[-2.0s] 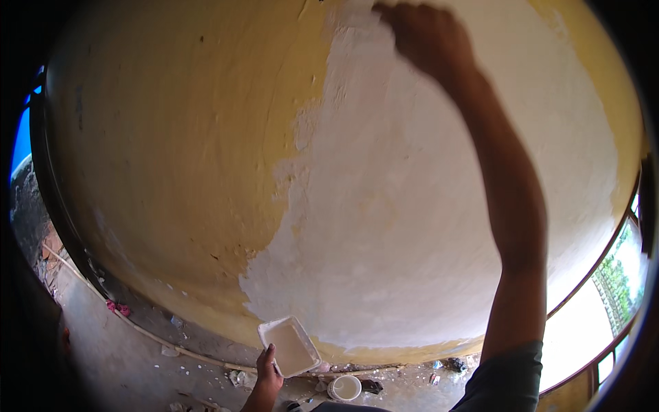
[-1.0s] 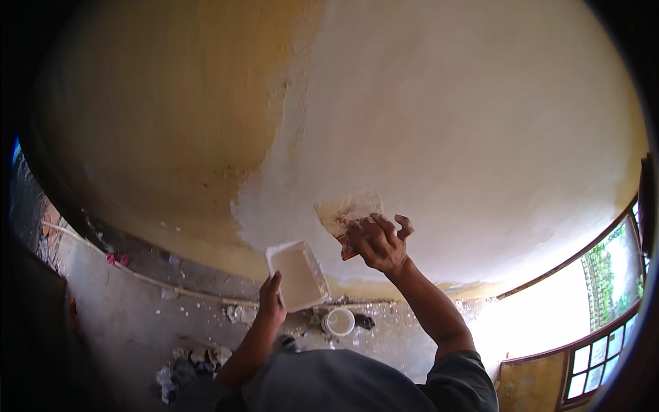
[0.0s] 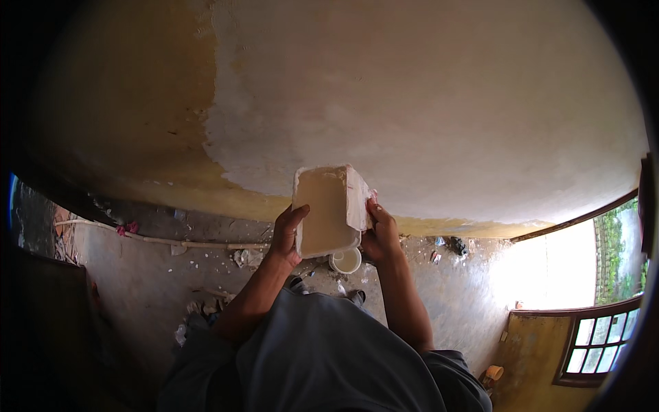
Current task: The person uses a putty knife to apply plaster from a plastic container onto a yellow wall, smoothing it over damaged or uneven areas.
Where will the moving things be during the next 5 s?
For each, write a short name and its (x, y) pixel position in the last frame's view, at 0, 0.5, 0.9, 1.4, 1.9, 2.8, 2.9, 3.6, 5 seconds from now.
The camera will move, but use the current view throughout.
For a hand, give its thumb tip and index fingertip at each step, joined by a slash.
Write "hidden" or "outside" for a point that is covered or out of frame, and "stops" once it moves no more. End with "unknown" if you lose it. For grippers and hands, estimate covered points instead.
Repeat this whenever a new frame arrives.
rectangular plastic plaster container: (326, 211) (334, 213) (325, 212) (331, 217) (326, 217) (331, 202) (332, 201) (315, 204) (203, 216)
wide plaster-covered putty knife: (358, 200) (365, 190) (360, 195) (357, 209) (358, 220) (321, 193) (322, 193) (354, 180) (304, 207)
left hand: (306, 207)/(315, 198) (314, 211)/(321, 202) (306, 209)/(313, 202) (313, 210)/(319, 201) (306, 211)/(316, 206) (313, 197)/(314, 190) (314, 197)/(314, 190) (292, 200)/(300, 194) (182, 211)/(196, 210)
right hand: (372, 200)/(359, 195) (371, 195)/(356, 188) (369, 199)/(360, 196) (373, 191)/(358, 214) (367, 208)/(350, 225) (330, 192)/(336, 187) (329, 193)/(334, 187) (368, 176)/(362, 172) (299, 209)/(302, 209)

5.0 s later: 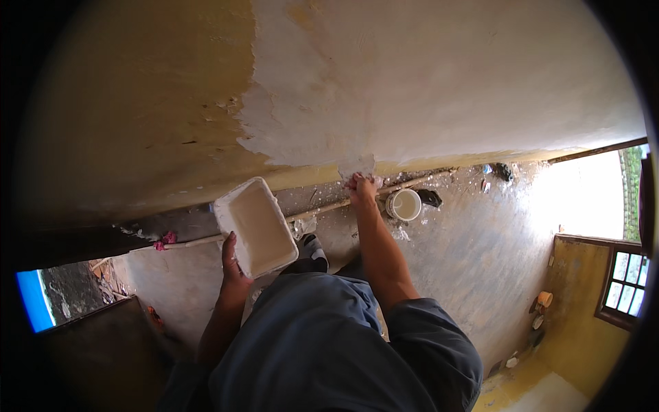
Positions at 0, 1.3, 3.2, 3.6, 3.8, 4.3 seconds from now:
rectangular plastic plaster container: (256, 228) (240, 249) (250, 249) (254, 243) (281, 237) (329, 208)
wide plaster-covered putty knife: (358, 170) (354, 170) (305, 170) (314, 159) (352, 182) (346, 198)
left hand: (231, 235)/(245, 223) (218, 259)/(228, 243) (226, 254)/(238, 240) (230, 252)/(243, 239) (257, 241)/(270, 230) (307, 205)/(319, 193)
right hand: (354, 173)/(357, 173) (354, 175)/(351, 175) (311, 173)/(316, 172) (315, 175)/(312, 177) (361, 195)/(359, 186) (355, 183)/(365, 189)

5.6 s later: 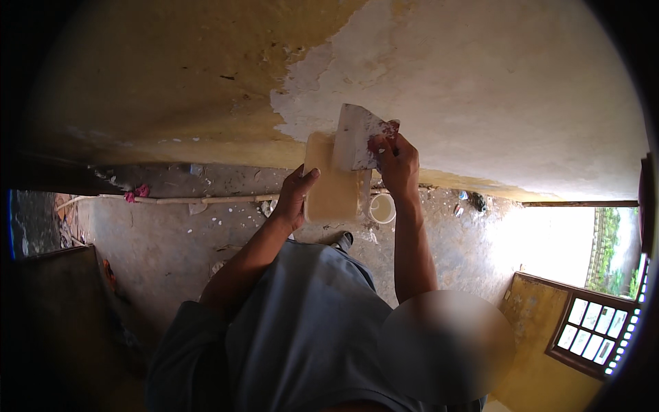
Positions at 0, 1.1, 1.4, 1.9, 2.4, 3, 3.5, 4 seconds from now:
rectangular plastic plaster container: (337, 179) (228, 208) (235, 207) stops
wide plaster-covered putty knife: (364, 138) (342, 157) (343, 156) (355, 165) (338, 135) (322, 132) (349, 129) (407, 149)
left hand: (317, 172)/(325, 163) (200, 211)/(213, 201) (210, 208)/(225, 200) stops
right hand: (376, 139)/(375, 146) (343, 163)/(344, 162) (340, 159)/(341, 159) (351, 168)/(353, 165) (336, 145)/(342, 145) (308, 144)/(315, 140) (333, 141)/(336, 142) (396, 156)/(399, 162)

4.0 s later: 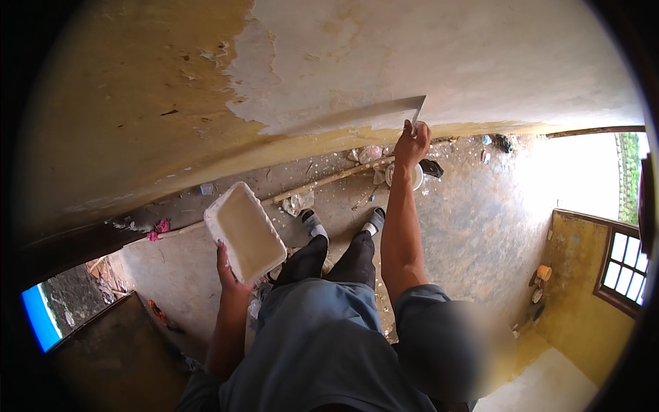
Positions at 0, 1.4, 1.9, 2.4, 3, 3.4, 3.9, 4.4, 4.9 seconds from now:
rectangular plastic plaster container: (245, 233) (240, 234) (237, 232) (303, 203) (340, 184) (315, 180) (212, 198) (222, 242) (222, 239)
wide plaster-covered putty knife: (418, 113) (363, 125) (294, 145) (347, 169) (331, 179) (345, 152) (324, 158) (299, 147) (302, 144)
left hand: (220, 243)/(232, 227) (216, 246)/(228, 229) (213, 243)/(226, 226) (276, 208)/(289, 192) (321, 184)/(322, 167) (281, 183)/(293, 165) (185, 222)/(199, 200) (197, 260)/(210, 243) (198, 256)/(211, 239)
right hand: (408, 124)/(412, 130) (360, 141)/(366, 146) (300, 161)/(303, 162) (361, 180)/(370, 173) (343, 171)/(350, 169) (367, 148)/(364, 146) (328, 166)/(326, 164) (301, 158)/(301, 157) (301, 153)/(300, 153)

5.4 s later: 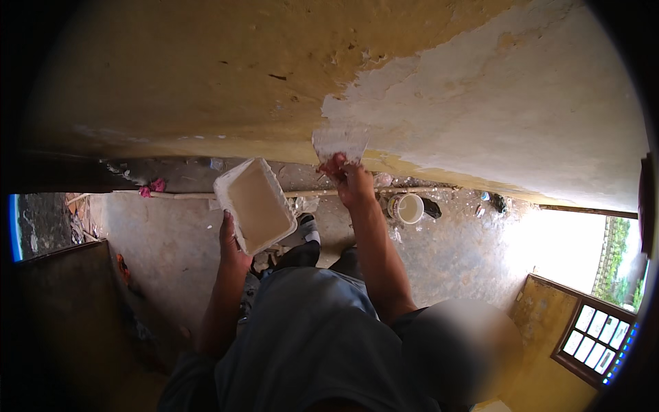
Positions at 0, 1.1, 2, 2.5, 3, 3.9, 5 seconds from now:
rectangular plastic plaster container: (255, 206) (250, 208) (245, 206) (236, 214) (243, 204) (239, 204) (231, 209)
wide plaster-covered putty knife: (340, 148) (344, 127) (363, 168) (310, 156) (339, 157) (362, 155) (353, 169)
left hand: (225, 213)/(238, 201) (222, 214)/(236, 202) (216, 214)/(229, 200) (209, 225)/(219, 211) (214, 211)/(226, 197) (210, 214)/(222, 198) (202, 219)/(213, 205)
right hand: (337, 159)/(337, 153) (342, 142)/(338, 140) (362, 170)/(363, 169) (306, 164)/(310, 165) (334, 160)/(338, 157) (360, 167)/(360, 165) (349, 171)/(350, 171)

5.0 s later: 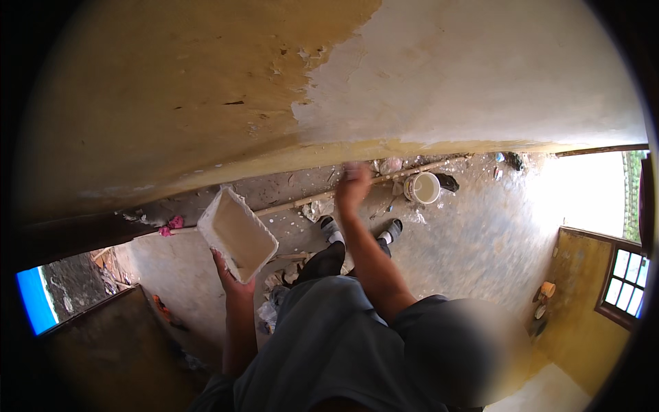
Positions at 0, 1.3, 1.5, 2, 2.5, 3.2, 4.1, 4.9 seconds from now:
rectangular plastic plaster container: (238, 234) (241, 232) (243, 233) (246, 225) (249, 222) (253, 218) (273, 205) (340, 171)
wide plaster-covered putty knife: (352, 165) (323, 157) (373, 135) (298, 71) (303, 77) (321, 119) (222, 126) (336, 170)
left hand: (212, 250)/(220, 233) (218, 251)/(225, 233) (218, 249)/(226, 232) (220, 241)/(230, 222) unknown
right hand: (348, 169)/(350, 168) (326, 163)/(330, 168) (365, 140)/(368, 144) (316, 52)/(322, 56) (292, 86)/(296, 87) (320, 142)/(312, 141) (245, 140)/(251, 135) (347, 163)/(353, 159)

